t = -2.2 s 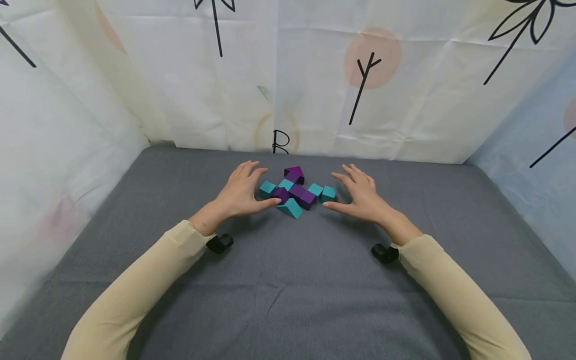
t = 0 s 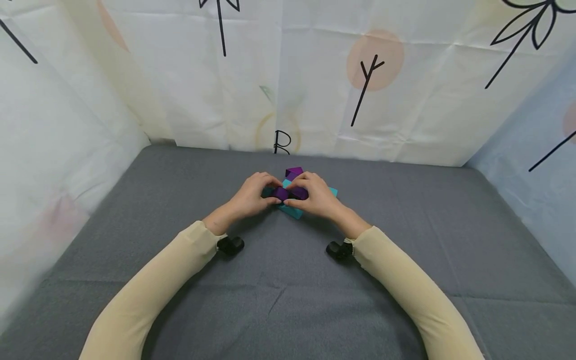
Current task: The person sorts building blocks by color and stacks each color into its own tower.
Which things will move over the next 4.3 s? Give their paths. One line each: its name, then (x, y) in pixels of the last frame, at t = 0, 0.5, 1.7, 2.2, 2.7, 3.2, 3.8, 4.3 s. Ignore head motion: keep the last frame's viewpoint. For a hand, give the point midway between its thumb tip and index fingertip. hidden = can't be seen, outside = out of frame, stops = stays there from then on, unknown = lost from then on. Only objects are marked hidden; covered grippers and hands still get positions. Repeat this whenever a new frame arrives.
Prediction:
purple cube: (282, 194) (279, 192) (261, 207) (256, 214) stops
left hand: (280, 194) (277, 192) (258, 208) (251, 215) unknown
right hand: (285, 197) (282, 194) (263, 209) (256, 215) (255, 214) (256, 213) (274, 202) (290, 193)

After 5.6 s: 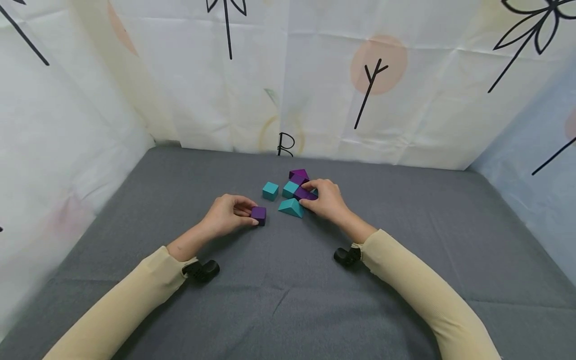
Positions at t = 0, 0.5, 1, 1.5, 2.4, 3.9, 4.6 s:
purple cube: (302, 195) (302, 191) (298, 186) (285, 196) (273, 210) (271, 215) (272, 216)
right hand: (300, 194) (301, 187) (296, 185) (283, 194) (271, 209) (269, 213) (292, 194)

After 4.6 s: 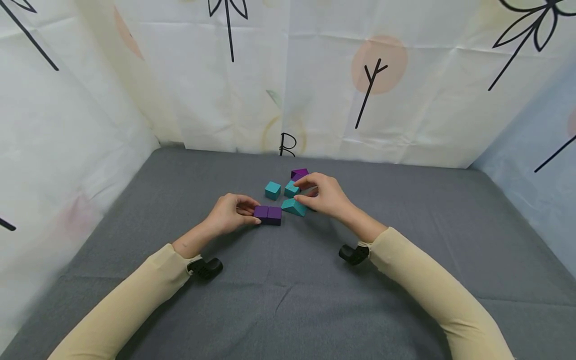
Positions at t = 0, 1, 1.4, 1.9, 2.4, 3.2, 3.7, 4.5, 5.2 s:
purple cube: (314, 194) (314, 200) (314, 200) (314, 201) (311, 199) (299, 192) (282, 196) (263, 205) (260, 206)
right hand: (294, 193) (309, 195) (311, 200) (311, 201) (308, 197) (295, 190) (277, 194) (258, 204) (255, 206)

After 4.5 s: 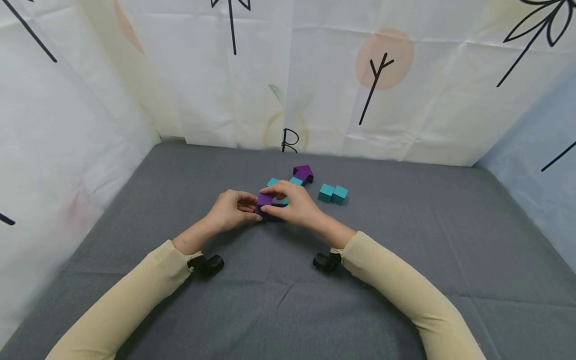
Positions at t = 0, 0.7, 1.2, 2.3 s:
right hand: (260, 202) (257, 203) (257, 204) (290, 186)

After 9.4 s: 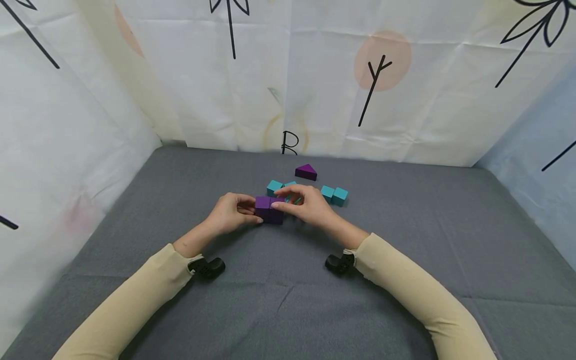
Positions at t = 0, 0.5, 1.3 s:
right hand: (273, 200) (282, 193) (294, 176)

